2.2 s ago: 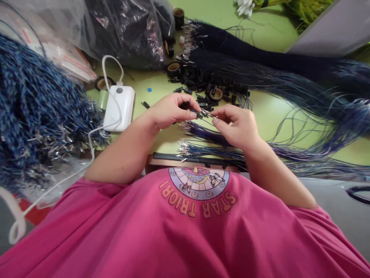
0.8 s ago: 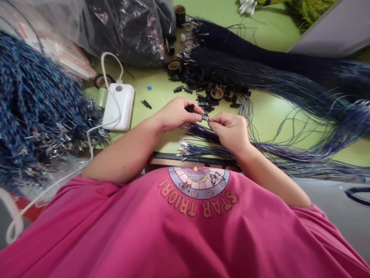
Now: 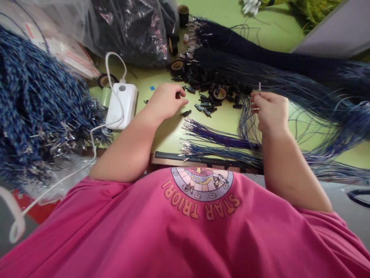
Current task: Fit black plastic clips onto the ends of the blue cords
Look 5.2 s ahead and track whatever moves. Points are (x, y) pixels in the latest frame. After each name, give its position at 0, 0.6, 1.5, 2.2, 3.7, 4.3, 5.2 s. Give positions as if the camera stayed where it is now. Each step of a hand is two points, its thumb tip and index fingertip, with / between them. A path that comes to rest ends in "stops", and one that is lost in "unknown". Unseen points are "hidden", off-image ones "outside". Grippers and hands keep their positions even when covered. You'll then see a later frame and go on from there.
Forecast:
black plastic clip: (180, 94) (207, 111) (205, 124) (202, 111) (207, 115) stops
blue cord with metal tip: hidden (214, 116) (209, 125) (222, 120) (218, 119) stops
left hand: (189, 104)/(187, 100) (202, 113)/(201, 106) (204, 128)/(207, 125) (200, 114)/(204, 108) (204, 119)/(208, 112) (205, 120)/(208, 114) (205, 121)/(208, 116)
right hand: (254, 97)/(250, 94) (216, 119)/(210, 121) (209, 125)/(209, 132) (207, 145)/(206, 147) (219, 123)/(220, 132) (224, 123)/(220, 127) (221, 123)/(217, 127)

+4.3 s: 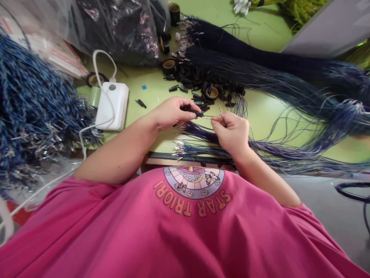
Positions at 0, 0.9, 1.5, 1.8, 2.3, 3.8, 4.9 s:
black plastic clip: (199, 114) (200, 115) (240, 91) hidden hidden hidden hidden
black plastic clip: hidden hidden (182, 112) (199, 113) (198, 111) (200, 114) (190, 122)
blue cord with metal tip: (212, 117) (210, 118) (241, 108) hidden hidden hidden hidden
blue cord with metal tip: (221, 114) (219, 116) (243, 108) hidden hidden hidden hidden
blue cord with metal tip: hidden hidden hidden hidden (208, 116) (205, 117) (194, 124)
left hand: (197, 119)/(200, 113) (197, 120)/(200, 115) (188, 108)/(189, 100) (197, 114)/(200, 112) (194, 114)/(201, 108) (197, 116)/(200, 112) (186, 122)/(192, 120)
right hand: (215, 121)/(212, 125) (213, 122)/(209, 126) (244, 97)/(239, 100) (213, 116)/(212, 112) (209, 118)/(204, 122) (208, 124)/(210, 125) (199, 125)/(197, 127)

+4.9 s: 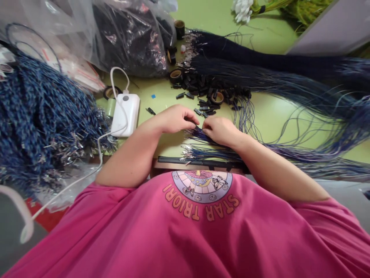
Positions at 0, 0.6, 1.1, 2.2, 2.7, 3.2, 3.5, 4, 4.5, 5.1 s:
black plastic clip: (197, 127) (202, 121) (203, 120) (205, 125) hidden hidden hidden hidden hidden hidden
black plastic clip: hidden hidden hidden hidden hidden hidden hidden (197, 114) (205, 121) (206, 123)
blue cord with metal tip: (202, 129) (210, 124) (214, 127) (211, 128) (254, 115) hidden hidden hidden hidden hidden
left hand: (194, 127)/(199, 125) (200, 124)/(204, 120) (202, 122)/(206, 118) (206, 127)/(208, 124) (183, 99)/(184, 92) (183, 102)/(185, 98) (194, 109)/(194, 107) (196, 114)/(199, 113) (203, 124)/(205, 119) (204, 126)/(205, 122)
right hand: (206, 129)/(204, 131) (214, 125)/(210, 126) (219, 125)/(217, 129) (216, 128)/(211, 132) (247, 102)/(251, 113) (215, 146)/(213, 149) (208, 148)/(208, 151) (201, 157)/(197, 155) (216, 128)/(210, 131) (214, 130)/(211, 137)

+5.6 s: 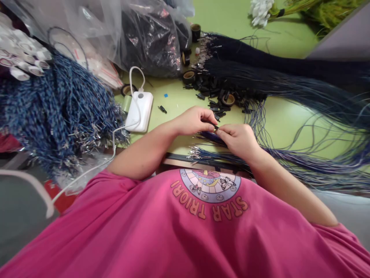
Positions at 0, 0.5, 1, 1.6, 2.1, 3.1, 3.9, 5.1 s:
black plastic clip: (216, 127) (208, 125) (209, 125) (213, 124) (213, 123) (213, 127) hidden hidden
blue cord with metal tip: (219, 131) (220, 133) (226, 136) (223, 132) (222, 132) (219, 132) (246, 125) hidden
left hand: (215, 130)/(217, 126) (206, 129)/(209, 126) (208, 129)/(210, 125) (211, 125)/(214, 122) (212, 126)/(214, 122) (212, 130)/(214, 125) (201, 113)/(205, 107) (212, 119)/(216, 118)
right hand: (219, 131)/(219, 139) (222, 127)/(220, 130) (231, 125)/(227, 122) (227, 130)/(221, 132) (225, 131)/(221, 135) (222, 131)/(220, 137) (243, 110)/(243, 115) (231, 149)/(224, 147)

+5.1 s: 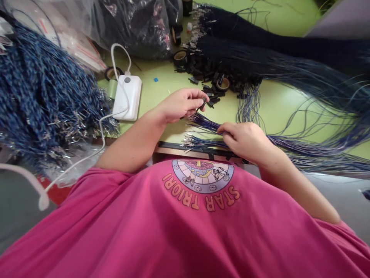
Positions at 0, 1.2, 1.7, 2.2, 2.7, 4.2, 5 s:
black plastic clip: (203, 102) (206, 110) (195, 114) (196, 111) (203, 111) (206, 119) (206, 120)
blue cord with metal tip: hidden (217, 116) (206, 121) (214, 123) (215, 120) (210, 122) (211, 125)
left hand: (204, 104)/(209, 103) (205, 116)/(208, 110) (196, 118)/(200, 115) (196, 118)/(200, 115) (200, 115)/(204, 110) (205, 121)/(207, 118) (207, 123)/(208, 119)
right hand: (224, 135)/(217, 133) (218, 116)/(215, 124) (212, 122)/(208, 123) (222, 116)/(218, 116) (218, 116)/(215, 120) (211, 122)/(211, 128) (211, 122)/(212, 129)

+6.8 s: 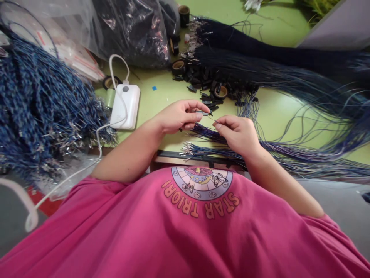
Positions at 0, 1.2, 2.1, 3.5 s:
black plastic clip: (205, 114) (205, 124) (199, 122) (203, 120)
blue cord with metal tip: (214, 121) (209, 127) (212, 129) (214, 126)
left hand: (205, 118)/(208, 114) (203, 123)/(205, 122) (198, 124)/(202, 123) (200, 122)/(203, 119)

